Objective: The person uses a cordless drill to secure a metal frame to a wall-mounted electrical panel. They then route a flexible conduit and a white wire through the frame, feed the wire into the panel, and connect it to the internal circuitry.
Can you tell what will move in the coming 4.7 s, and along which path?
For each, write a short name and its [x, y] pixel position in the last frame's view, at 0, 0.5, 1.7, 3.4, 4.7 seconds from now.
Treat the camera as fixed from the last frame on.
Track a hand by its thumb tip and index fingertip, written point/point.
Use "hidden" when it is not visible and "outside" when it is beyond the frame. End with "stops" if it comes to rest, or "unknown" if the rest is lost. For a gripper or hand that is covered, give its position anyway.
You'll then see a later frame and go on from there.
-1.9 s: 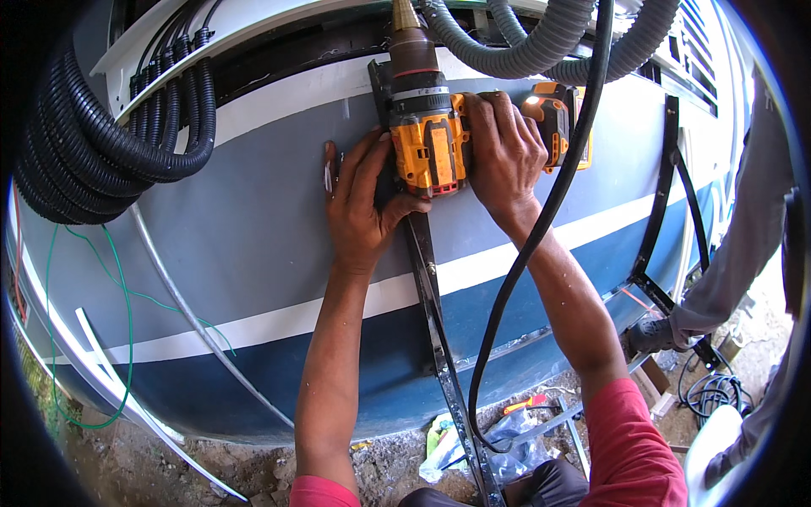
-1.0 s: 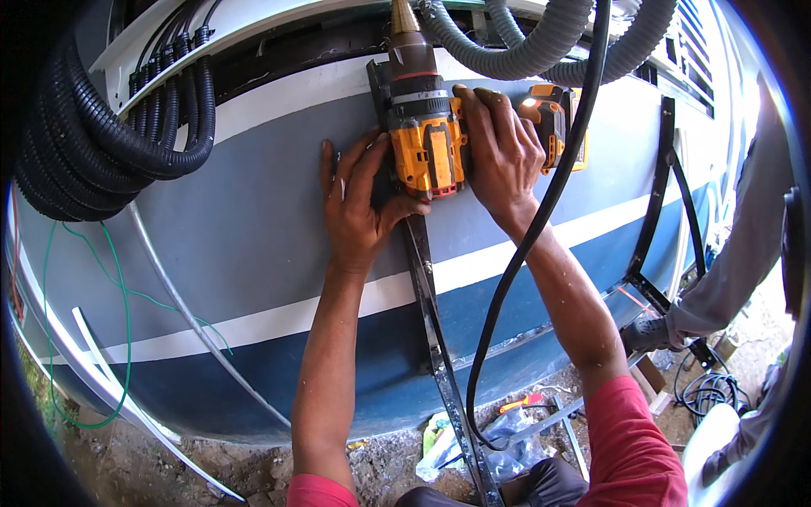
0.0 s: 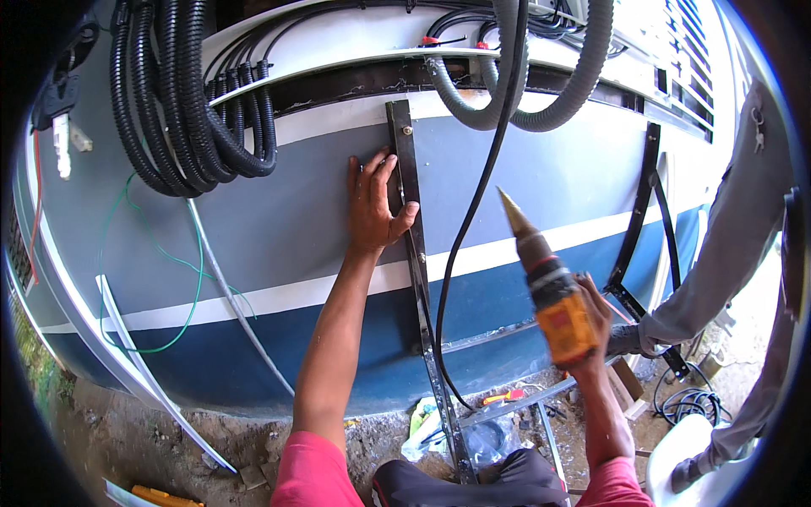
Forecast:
orange cordless drill with step bit: [560, 311] [712, 386] [620, 491] [620, 474] hidden
left hand: [420, 204]/[391, 157] [413, 197]/[391, 156] [358, 175]/[350, 161] unknown
right hand: [549, 320]/[562, 284] [659, 414]/[679, 387] [604, 491]/[613, 488] [599, 477]/[602, 473] [710, 482]/[718, 474]

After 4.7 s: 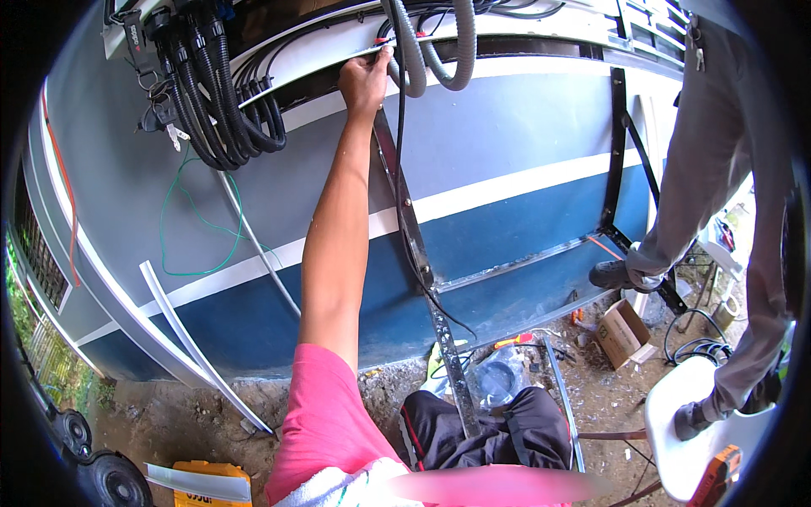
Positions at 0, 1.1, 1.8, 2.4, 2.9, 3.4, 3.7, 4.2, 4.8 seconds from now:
left hand: [389, 53]/[383, 63] [349, 201]/[334, 162] unknown
right hand: [712, 426]/[720, 419] [522, 304]/[528, 310] [694, 272]/[709, 227] [709, 313]/[729, 268] [618, 278]/[623, 245] [505, 326]/[510, 308] [640, 365]/[650, 350] unknown

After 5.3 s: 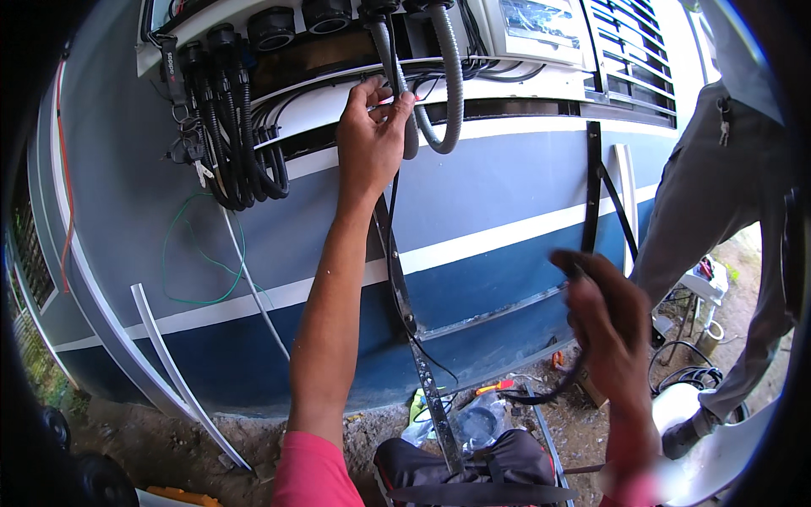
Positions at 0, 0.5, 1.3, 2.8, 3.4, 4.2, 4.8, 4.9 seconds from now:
black corrugated conduit piece: [573, 374] [495, 287] [495, 258] [405, 205] [463, 184] [395, 158] [433, 207] [431, 197]
thin black cable: [393, 203] [403, 210] [392, 239] [386, 251] [354, 273] [388, 268] [386, 257] [387, 258]
left hand: [408, 95]/[385, 83] [413, 98]/[414, 96] [408, 135]/[408, 117] [406, 135]/[400, 101] [351, 138]/[351, 100] [392, 148]/[394, 104] [408, 155]/[375, 86] [415, 159]/[372, 93]
right hand: [584, 280]/[563, 266] [477, 157]/[459, 155] [448, 141]/[441, 119] [416, 118]/[405, 102] [388, 142]/[384, 123] [412, 146]/[409, 121] [395, 103]/[405, 89] [393, 95]/[406, 80]

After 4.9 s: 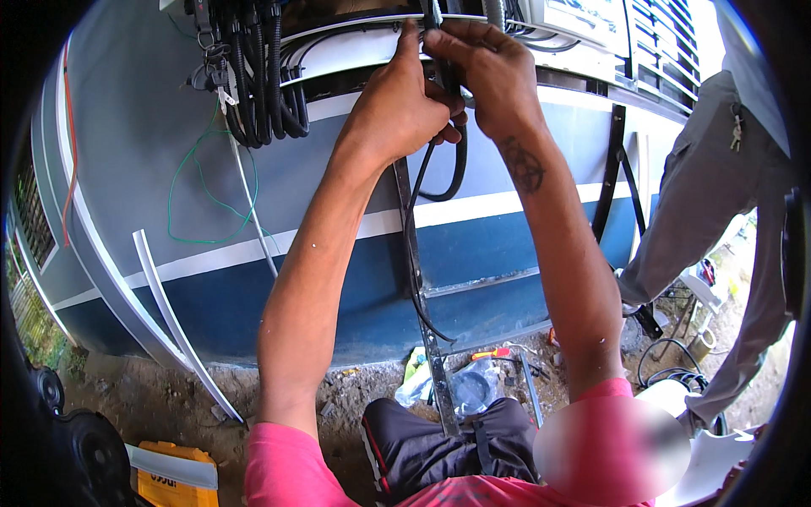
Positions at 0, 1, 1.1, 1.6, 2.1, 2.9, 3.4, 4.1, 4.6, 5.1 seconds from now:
black corrugated conduit piece: [461, 146] [431, 141] [431, 129] [422, 221] [420, 258] [421, 251] [430, 200] [440, 136] [436, 111] [445, 107]
thin black cable: [411, 203] [432, 220] [432, 226] [452, 314] [443, 122] [445, 325] [445, 271] [454, 308] [438, 261] [447, 255]
left hand: [450, 106]/[410, 38] [455, 110]/[448, 121] [454, 123]/[451, 137] [442, 258]/[454, 257] [444, 311]/[450, 292] [449, 290]/[454, 287] [449, 294]/[459, 295] [449, 281]/[453, 271] [450, 291]/[453, 279] [458, 297]/[461, 292]
right hand: [435, 40]/[448, 29] [425, 20]/[419, 31] [427, 44]/[428, 46] [425, 178]/[423, 183] [424, 277]/[427, 272] [418, 107]/[408, 133] unknown

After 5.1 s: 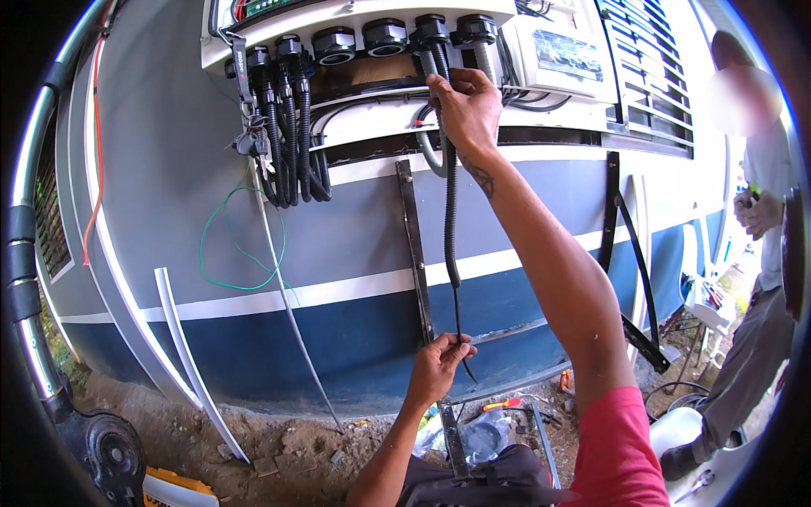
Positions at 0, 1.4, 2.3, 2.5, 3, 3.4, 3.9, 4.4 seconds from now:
black corrugated conduit piece: [451, 177] [520, 276] [520, 276] hidden hidden hidden hidden hidden
thin black cable: [457, 311] [384, 357] stops
flat cardboard box with lid: hidden hidden hidden [530, 453] [506, 482] [512, 480] [513, 480] [523, 472]
left hand: [467, 346]/[469, 342] outside [437, 429]/[417, 411] [444, 438]/[426, 411] [437, 437]/[423, 410] [435, 438]/[424, 410] stops
right hand: [431, 78]/[446, 76] [636, 445]/[644, 441] [622, 455]/[635, 447] [577, 478]/[583, 469] outside/[502, 483] [493, 504]/[503, 483] [521, 494]/[547, 479] [516, 497]/[528, 481]

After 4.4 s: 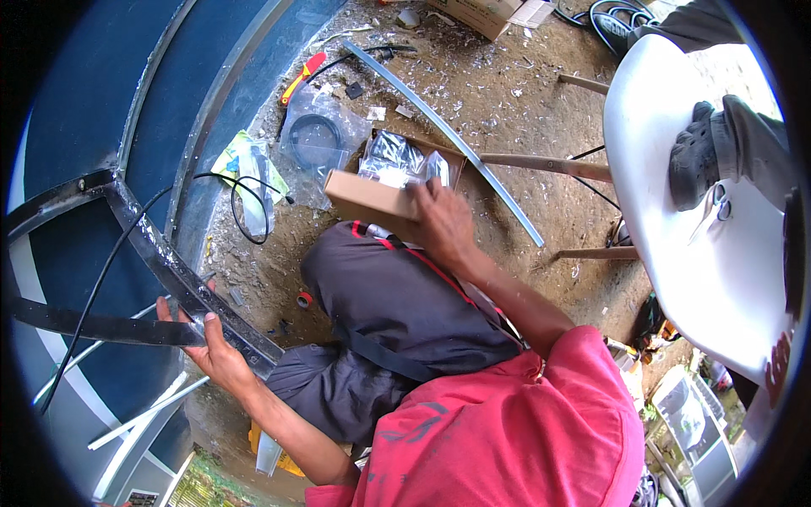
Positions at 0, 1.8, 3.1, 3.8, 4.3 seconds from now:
flat cardboard box with lid: [395, 184] [399, 193] [387, 201] stops
clear plastic bag of parts: [390, 156] [390, 156] [385, 172] [385, 187] hidden
right hand: [416, 223]/[416, 189] [456, 217]/[449, 197] [405, 231]/[409, 211] [381, 160]/[387, 154] [401, 172]/[409, 168]

